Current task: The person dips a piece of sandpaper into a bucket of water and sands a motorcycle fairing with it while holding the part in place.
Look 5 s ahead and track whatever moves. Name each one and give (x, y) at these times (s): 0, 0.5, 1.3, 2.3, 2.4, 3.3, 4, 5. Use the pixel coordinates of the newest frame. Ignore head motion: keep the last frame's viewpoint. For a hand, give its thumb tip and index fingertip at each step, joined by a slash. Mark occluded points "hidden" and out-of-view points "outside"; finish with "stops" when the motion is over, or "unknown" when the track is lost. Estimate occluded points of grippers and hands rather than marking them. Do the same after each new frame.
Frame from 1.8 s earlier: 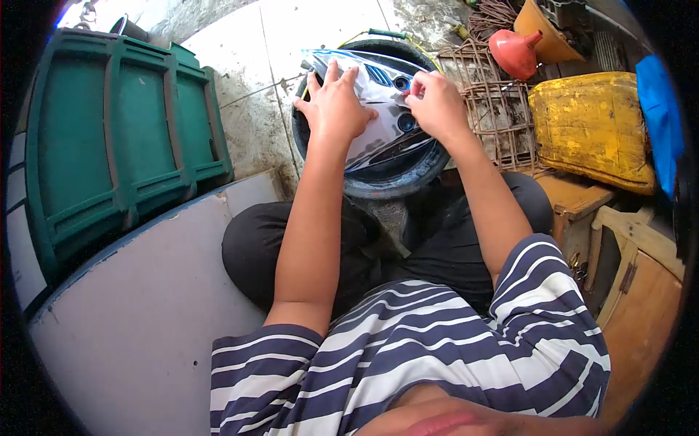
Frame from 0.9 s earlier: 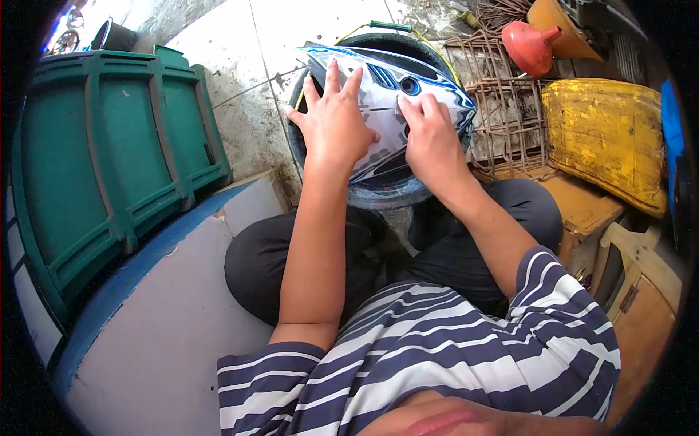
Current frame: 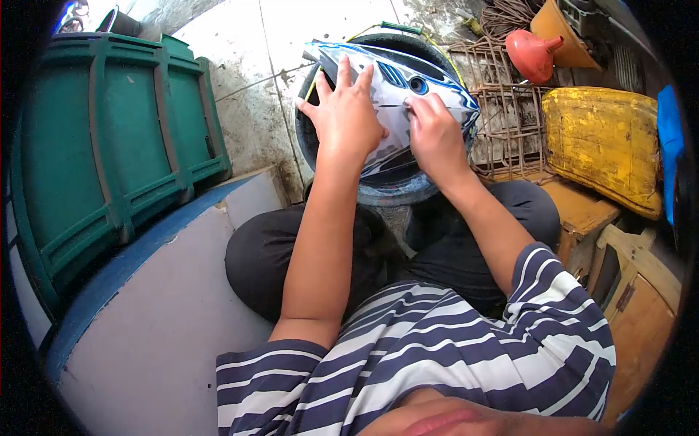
small piece of sandpaper: (407, 104) (412, 98) (419, 93) (410, 100) (421, 91) (405, 102) (414, 94) (411, 95)
right hand: (414, 110)/(410, 103) (418, 103)/(414, 98) (423, 94)/(419, 91) (414, 102)/(412, 103) (420, 97)/(418, 99) (409, 106)/(408, 102) (415, 97)/(412, 94) (415, 98)/(413, 94)

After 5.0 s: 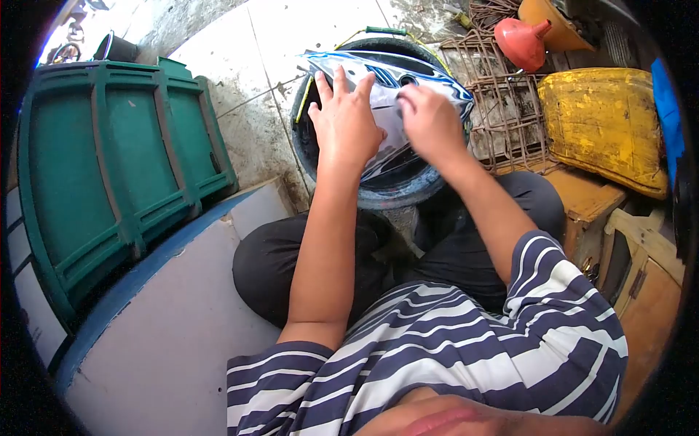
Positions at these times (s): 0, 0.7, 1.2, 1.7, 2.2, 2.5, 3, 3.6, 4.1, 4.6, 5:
small piece of sandpaper: (400, 97) (410, 89) (410, 88) (412, 85) (407, 88) (416, 80) (404, 91) (413, 84) (411, 85) (402, 93) (403, 92)
right hand: (404, 99)/(402, 96) (410, 91)/(408, 88) (410, 88)/(408, 86) (414, 86)/(412, 83) (413, 86)/(410, 84) (417, 81)/(415, 80) (408, 92)/(405, 90) (413, 85)/(411, 84) (412, 86)/(411, 85) (406, 91)/(404, 89) (403, 95)/(400, 92)

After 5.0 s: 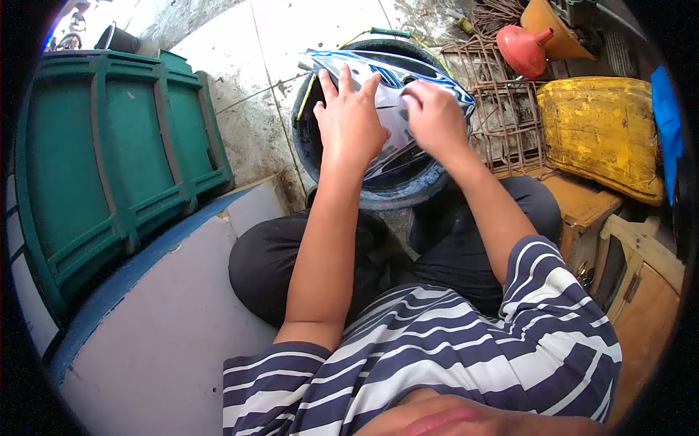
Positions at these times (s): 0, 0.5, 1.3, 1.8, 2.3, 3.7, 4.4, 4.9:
small piece of sandpaper: (406, 94) (412, 90) (406, 103) (410, 103) (414, 96) (409, 103) (424, 93) (423, 94)
right hand: (406, 96)/(403, 94) (412, 91)/(408, 89) (408, 105)/(404, 101) (414, 102)/(408, 99) (417, 97)/(411, 94) (414, 104)/(408, 102) (430, 94)/(423, 91) (425, 94)/(421, 92)

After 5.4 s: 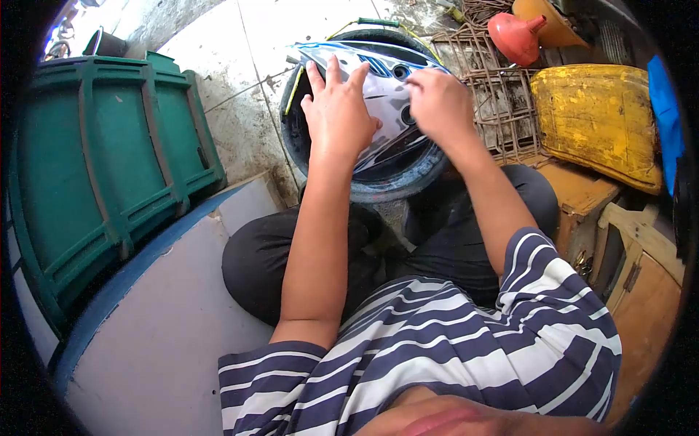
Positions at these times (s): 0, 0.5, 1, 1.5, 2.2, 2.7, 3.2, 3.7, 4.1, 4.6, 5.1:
small piece of sandpaper: (410, 83) (398, 90) (391, 95) (401, 89) (399, 90) (391, 97) (401, 86) (417, 77) (400, 88) (409, 82) (413, 77)
right hand: (414, 84)/(411, 83) (401, 89)/(398, 88) (397, 95)/(394, 96) (407, 90)/(405, 90) (412, 87)/(411, 93) (398, 97)/(395, 97) (404, 91)/(401, 89) (417, 78)/(416, 79) (403, 88)/(399, 84) (412, 79)/(409, 80) (415, 80)/(412, 80)

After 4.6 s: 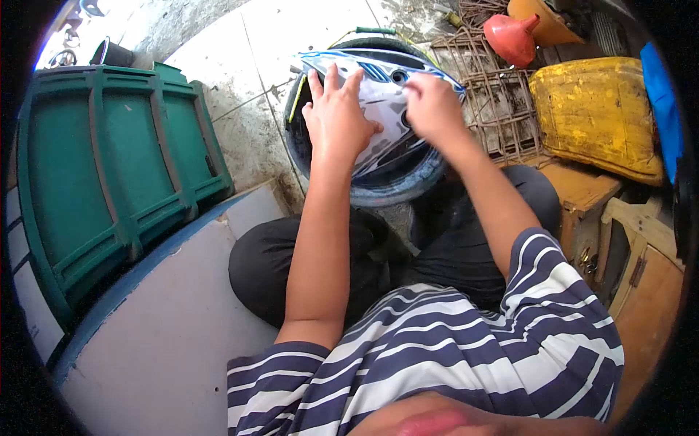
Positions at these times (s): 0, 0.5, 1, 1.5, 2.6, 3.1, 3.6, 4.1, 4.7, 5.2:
small piece of sandpaper: (406, 87) (410, 83) (401, 90) (391, 101) (396, 97) (407, 88) (414, 82) (390, 99) (395, 96) (401, 93)
right hand: (409, 84)/(406, 85) (412, 85)/(409, 85) (405, 90)/(403, 89) (399, 96)/(397, 95) (397, 98)/(397, 97) (409, 89)/(406, 87) (413, 82)/(411, 81) (396, 97)/(392, 94) (400, 96)/(396, 94) (401, 93)/(403, 92)

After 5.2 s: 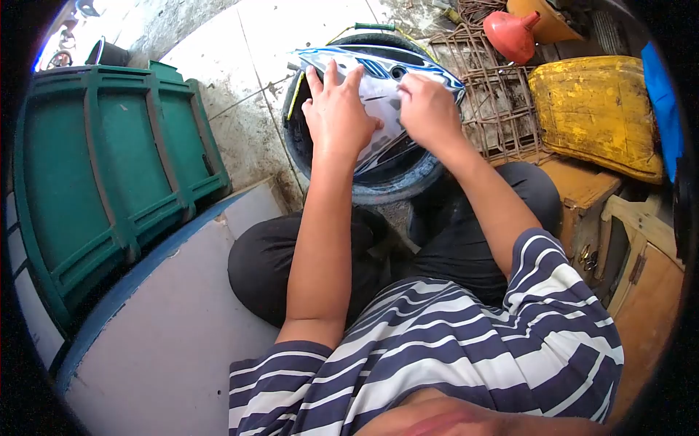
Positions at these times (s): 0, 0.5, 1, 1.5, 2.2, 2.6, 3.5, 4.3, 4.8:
left hand: (373, 125)/(357, 68) (374, 127)/(360, 70) (375, 126)/(358, 70) (375, 130)/(357, 71) (377, 127)/(352, 86) stops

